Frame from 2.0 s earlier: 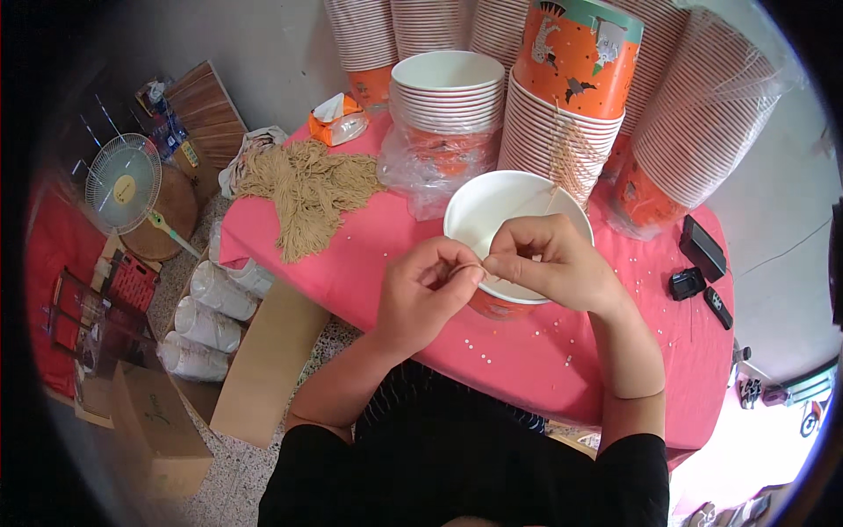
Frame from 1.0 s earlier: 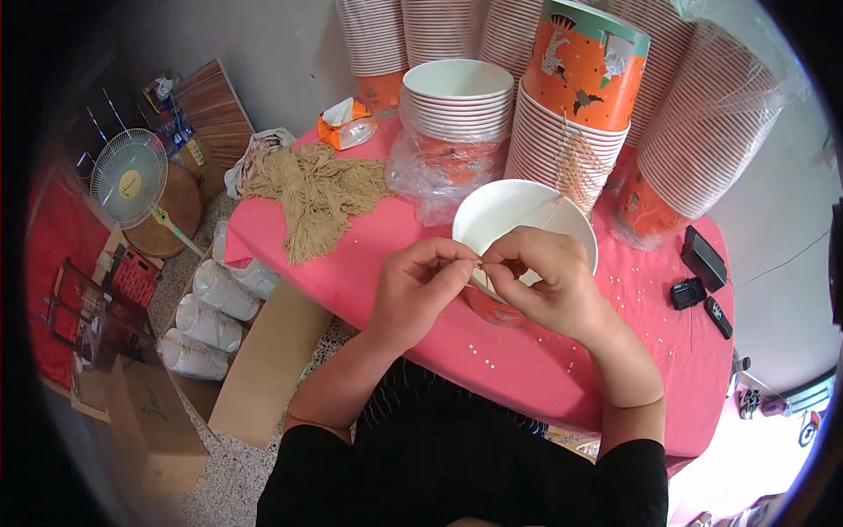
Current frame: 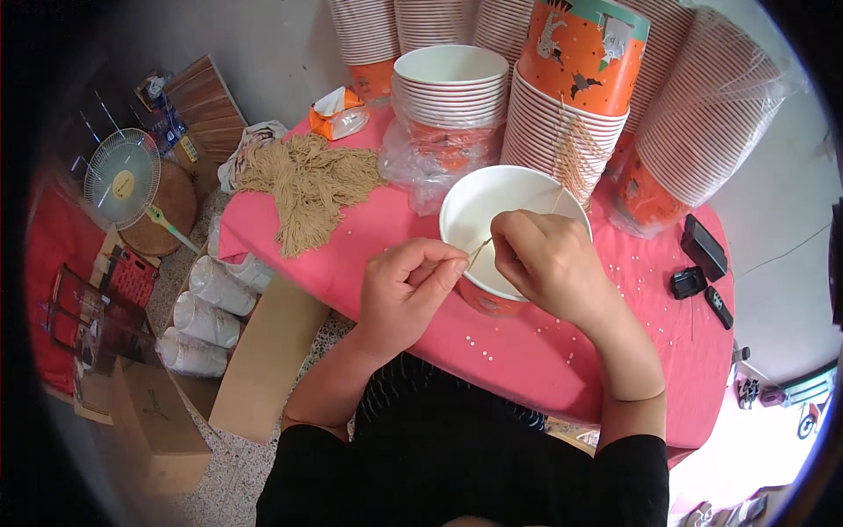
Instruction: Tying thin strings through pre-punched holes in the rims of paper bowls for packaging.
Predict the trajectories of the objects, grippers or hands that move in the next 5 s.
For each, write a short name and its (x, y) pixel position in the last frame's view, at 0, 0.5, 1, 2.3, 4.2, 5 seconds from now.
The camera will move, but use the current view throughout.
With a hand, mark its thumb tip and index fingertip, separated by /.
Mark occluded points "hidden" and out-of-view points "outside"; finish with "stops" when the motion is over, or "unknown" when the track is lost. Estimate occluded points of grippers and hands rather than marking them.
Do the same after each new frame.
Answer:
orange paper bowl with white inside: (514, 237) (514, 237) (514, 237) (514, 237) (606, 7) (588, 54)
thin tan string: (479, 248) (490, 240) (496, 241) (536, 221) hidden hidden
left hand: (458, 264)/(458, 258) (454, 244)/(451, 231) (480, 253)/(477, 247) (457, 273)/(462, 260) (440, 193)/(446, 191) (439, 202)/(444, 200)
right hand: (499, 252)/(506, 235) (522, 242)/(517, 221) (524, 261)/(519, 230) (613, 179)/(624, 170) outside (643, 9)/(661, 47)

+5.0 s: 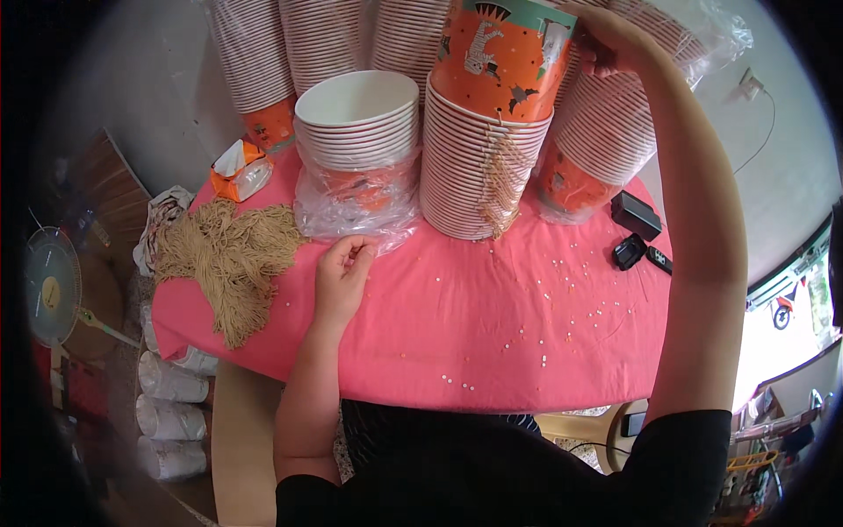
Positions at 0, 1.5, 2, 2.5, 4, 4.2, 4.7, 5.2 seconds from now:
orange paper bowl with white inside: (501, 59) (505, 79) stops
orange paper bowl with white inside: (357, 103) (350, 85) (408, 62) (422, 269) (448, 281) stops
thin tan string: hidden hidden hidden hidden (447, 366) (474, 375) (459, 338) (451, 334)
left hand: (371, 248)/(375, 244) (392, 251)/(391, 244) (399, 238)/(381, 198) (331, 240)/(334, 226) (444, 373)/(442, 365) (466, 378)/(460, 371) (448, 347)/(443, 348) (444, 337)/(438, 342)
right hand: (559, 4)/(577, 40) (381, 66)/(388, 59) (535, 48)/(527, 32) (501, 281)/(498, 270) (473, 369)/(475, 354) (491, 378)/(494, 366) (495, 315)/(489, 302) (491, 327)/(481, 315)

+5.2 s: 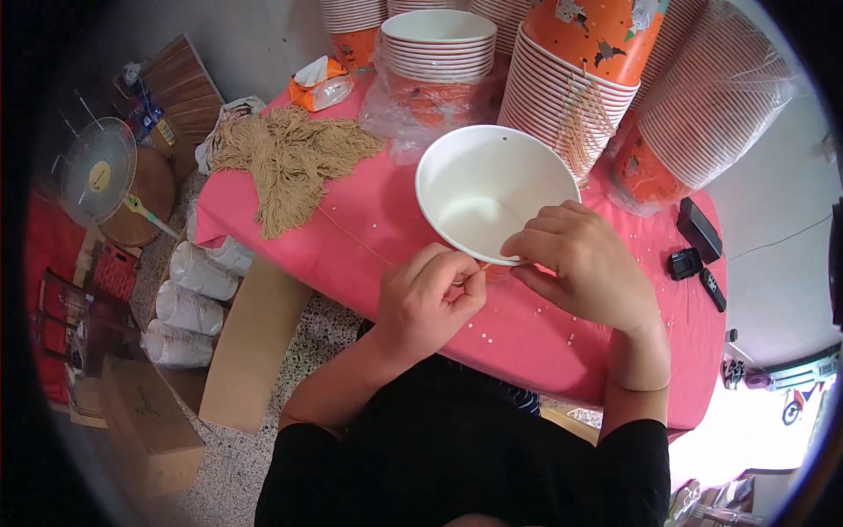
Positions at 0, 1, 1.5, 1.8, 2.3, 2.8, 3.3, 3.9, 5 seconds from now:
orange paper bowl with white inside: (497, 200) (555, 235) stops
thin tan string: (485, 267) (520, 224) (546, 285) (572, 288) (566, 292) (510, 284) (477, 261) (493, 268) (498, 270)
left hand: (477, 272)/(469, 272) (471, 278)/(473, 262) (424, 309)/(445, 305) (397, 337)/(438, 330) (454, 300)/(485, 273) (474, 272)/(485, 260) (415, 230)/(432, 202) (400, 255)/(439, 206) (408, 275)/(440, 222)
right hand: (527, 274)/(521, 256) (587, 198)/(580, 186) (729, 154)/(724, 145) (731, 161)/(729, 154) (569, 297)/(548, 274) (528, 288)/(535, 284) (500, 265)/(489, 251) (494, 284)/(487, 242) (512, 284)/(511, 272)

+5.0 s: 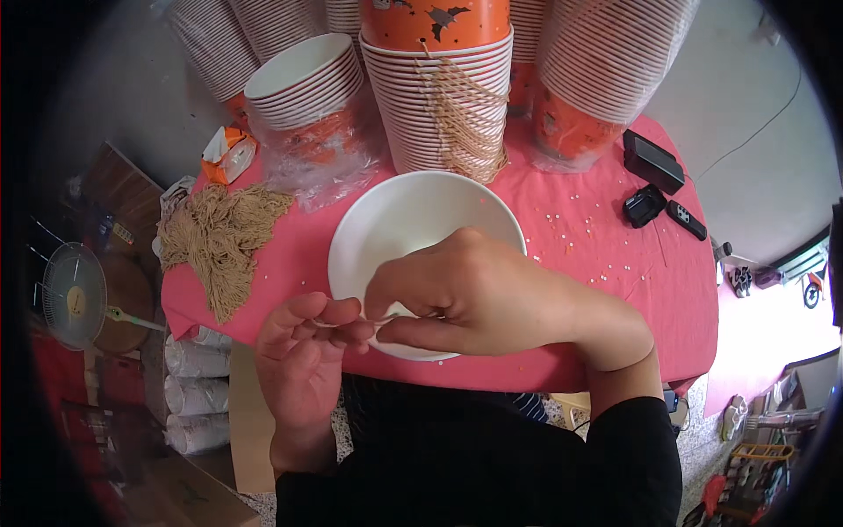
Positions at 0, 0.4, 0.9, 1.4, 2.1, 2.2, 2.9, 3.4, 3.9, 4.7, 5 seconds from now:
thin tan string: (379, 320) (360, 312) (385, 298) (392, 317) (387, 237) (388, 245) (371, 234) (385, 236) (383, 267) (389, 277) (391, 282)
left hand: (301, 349)/(311, 290) (322, 332)/(327, 306) (379, 301)/(376, 282) (374, 314)/(371, 307) (340, 242)/(347, 236) (349, 241)/(351, 232) (351, 243)/(357, 240) (353, 257)/(354, 247) (355, 263)/(369, 260) (373, 274)/(365, 269) (371, 270)/(367, 264)
right hand: (391, 334)/(388, 320) (395, 317)/(398, 304) (393, 299)/(399, 287) (451, 306)/(438, 289) (417, 229)/(421, 231) (414, 241)/(417, 242) (397, 243)/(386, 222) (409, 234)/(403, 220) (389, 259)/(388, 250) (385, 266)/(389, 260) (384, 265)/(398, 265)

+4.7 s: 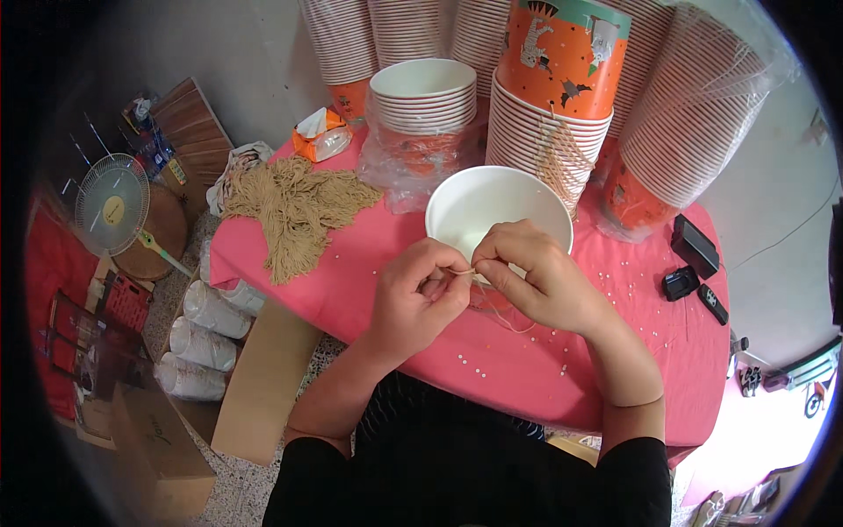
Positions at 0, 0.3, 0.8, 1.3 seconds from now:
thin tan string: (479, 283) (481, 287) (478, 289) (461, 272)
left hand: (462, 278)/(459, 271) (464, 273)/(466, 267) (463, 275)/(464, 268) (446, 264)/(451, 270)

